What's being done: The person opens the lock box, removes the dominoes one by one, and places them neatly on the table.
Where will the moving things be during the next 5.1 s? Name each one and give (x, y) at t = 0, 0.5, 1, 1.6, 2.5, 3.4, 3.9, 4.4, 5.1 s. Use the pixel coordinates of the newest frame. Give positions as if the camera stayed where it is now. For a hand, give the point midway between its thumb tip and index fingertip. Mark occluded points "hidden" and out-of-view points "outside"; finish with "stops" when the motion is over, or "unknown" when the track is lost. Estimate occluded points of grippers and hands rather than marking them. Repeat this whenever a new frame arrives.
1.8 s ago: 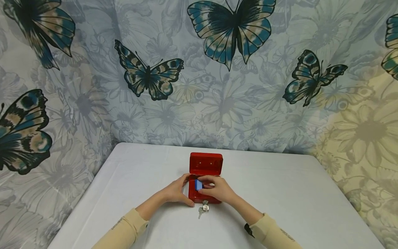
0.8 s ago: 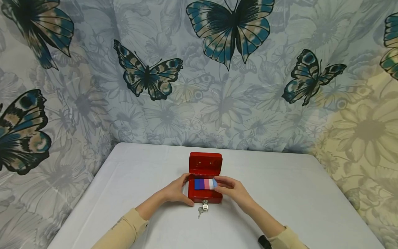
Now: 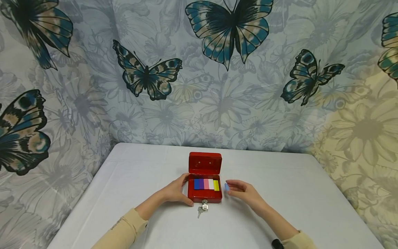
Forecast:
light blue domino: (226, 187) (228, 193) (227, 195) stops
right hand: (233, 186) (233, 192) (229, 195) (229, 196) (229, 196) (231, 192) (235, 189) (233, 184) (225, 179)

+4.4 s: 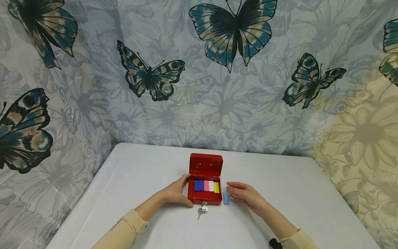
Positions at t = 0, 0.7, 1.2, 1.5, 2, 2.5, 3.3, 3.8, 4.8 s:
right hand: (234, 186) (226, 180) (218, 178) (213, 180) (207, 183) (204, 183) (202, 184) stops

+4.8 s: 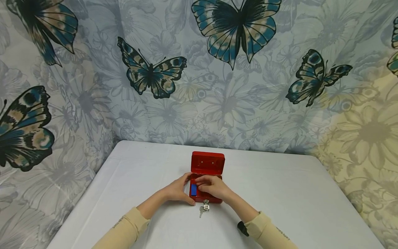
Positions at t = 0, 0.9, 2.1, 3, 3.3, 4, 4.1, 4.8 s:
dark blue domino: (194, 190) (194, 190) (193, 190) (194, 189) (195, 188) (199, 185) (199, 185) (203, 183)

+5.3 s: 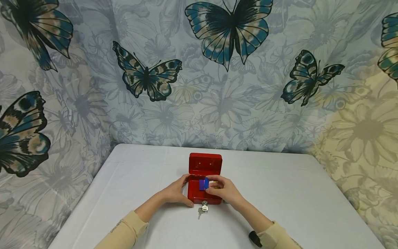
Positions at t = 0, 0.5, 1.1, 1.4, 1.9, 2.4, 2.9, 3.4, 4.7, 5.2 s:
dark blue domino: (206, 184) (214, 185) (224, 188) (229, 189) (233, 193) (232, 196) stops
right hand: (213, 184) (219, 185) (229, 187) (234, 189) (238, 194) stops

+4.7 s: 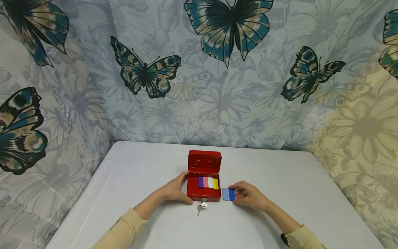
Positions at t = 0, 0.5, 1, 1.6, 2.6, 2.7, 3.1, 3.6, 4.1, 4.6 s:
right hand: (237, 195) (237, 194) (239, 191) (239, 188) (235, 181) (233, 181) (228, 178) (220, 178) (216, 180) (213, 181)

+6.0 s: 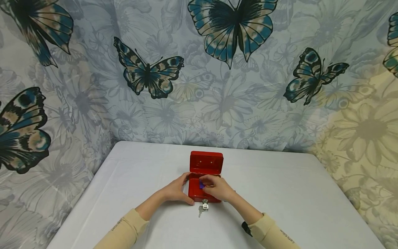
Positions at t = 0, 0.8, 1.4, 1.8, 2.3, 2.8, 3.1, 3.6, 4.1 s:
purple domino: (201, 185) (200, 185) (198, 185) (196, 186) stops
right hand: (207, 185) (208, 184) (205, 186) (204, 187) (201, 189) stops

